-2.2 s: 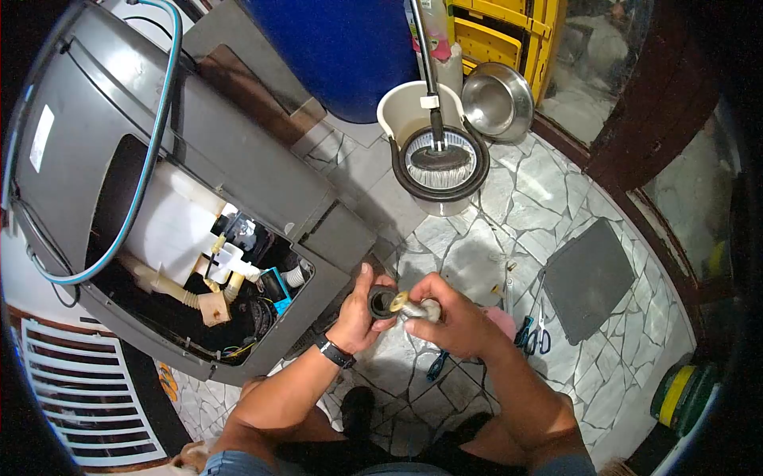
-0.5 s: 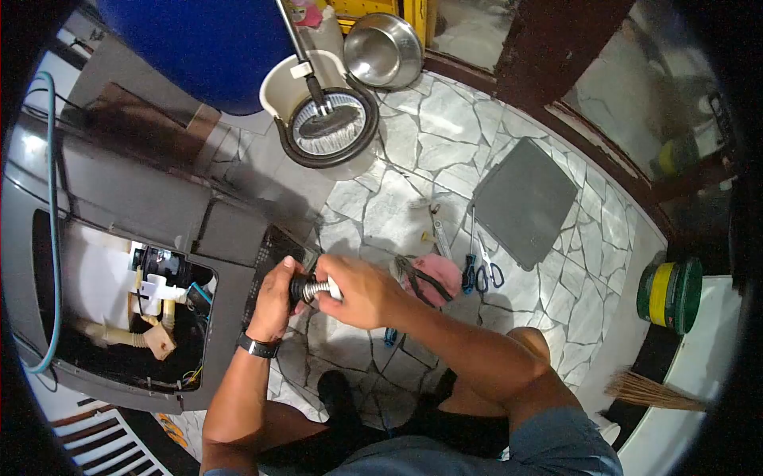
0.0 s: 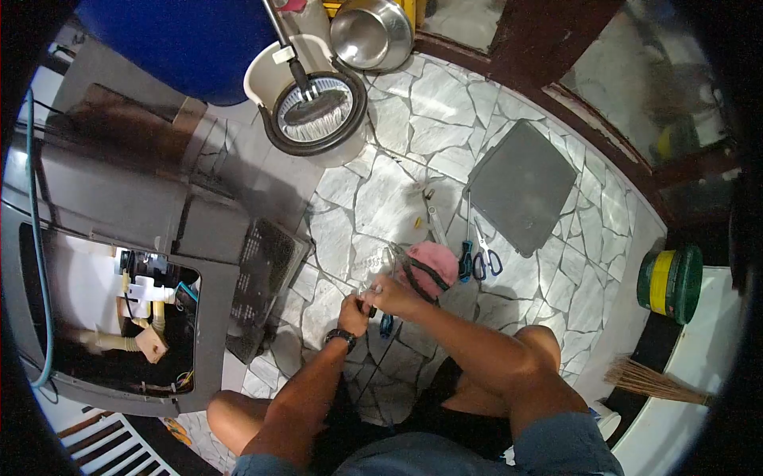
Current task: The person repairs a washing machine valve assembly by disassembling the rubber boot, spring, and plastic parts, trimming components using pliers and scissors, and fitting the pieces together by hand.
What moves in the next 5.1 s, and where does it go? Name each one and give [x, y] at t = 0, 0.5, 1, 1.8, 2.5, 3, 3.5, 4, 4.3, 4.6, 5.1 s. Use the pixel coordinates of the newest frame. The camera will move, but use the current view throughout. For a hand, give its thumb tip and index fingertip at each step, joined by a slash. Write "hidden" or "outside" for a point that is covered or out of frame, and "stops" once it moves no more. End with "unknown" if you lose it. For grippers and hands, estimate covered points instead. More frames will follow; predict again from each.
white plastic valve stem with yellowish tip: [368, 294] [340, 303] [313, 280] [287, 287] [279, 280] [281, 291] [280, 300] [284, 288] [286, 288] [288, 293] [292, 303]
metal coil spring: [372, 289] [366, 277] [373, 262] [373, 262] hidden hidden hidden hidden hidden hidden hidden
blue-handled scissors: [484, 253] [484, 253] [484, 253] [488, 264] [331, 314] [347, 330] [350, 318] [342, 320] [335, 328] [343, 325] [346, 316]
left hand: [370, 302]/[362, 299] [351, 299]/[343, 297] [312, 275]/[322, 271] [292, 286]/[301, 275] [267, 279]/[281, 248] [295, 294]/[296, 273] [299, 302]/[298, 285] [282, 290]/[286, 257] [297, 296]/[294, 266] [295, 293]/[294, 272] [289, 294]/[296, 273]
right hand: [362, 292]/[370, 290] [357, 283]/[363, 277] [436, 230]/[443, 217] [487, 266]/[503, 255] [312, 295]/[321, 284] [308, 317]/[325, 296] [309, 323]/[320, 296] [326, 303]/[320, 283] [330, 314]/[312, 289] [331, 319]/[315, 293] [337, 310]/[314, 287]

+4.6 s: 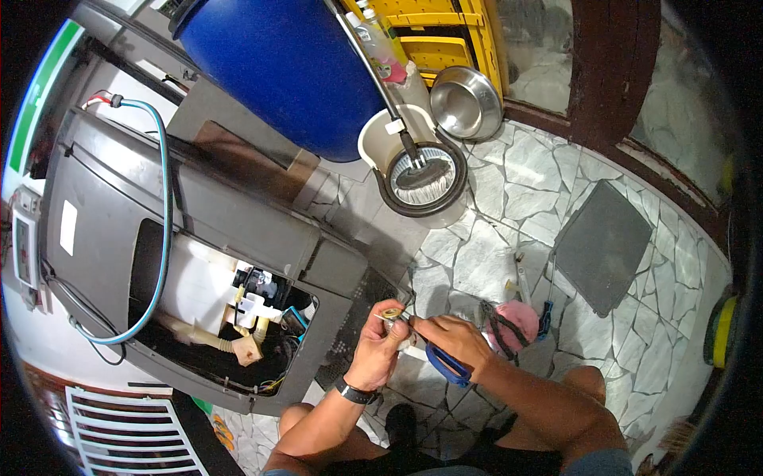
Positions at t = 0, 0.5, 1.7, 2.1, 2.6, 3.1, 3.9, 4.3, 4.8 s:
white plastic valve stem with yellowish tip: [396, 322] [398, 330] [403, 330] [397, 304] [414, 325] [403, 323] [394, 323] stops
blue-handled scissors: [435, 352] [438, 345] [446, 343] [459, 315] [459, 309] [420, 337] [426, 320] [429, 317] [430, 313]
left hand: [402, 322]/[403, 307] [398, 322]/[405, 308] [391, 322]/[407, 303] [404, 322]/[408, 303] [422, 334]/[420, 315] [417, 330]/[411, 308] [406, 321]/[408, 316] [410, 323]/[406, 316] [412, 323]/[406, 316]
right hand: [426, 348]/[418, 325] [432, 341]/[417, 321] [438, 338]/[424, 317] [426, 322]/[433, 303] [433, 321]/[435, 304] [429, 340]/[429, 328] [419, 329]/[424, 324] [419, 330]/[422, 321] [425, 321]/[431, 319]

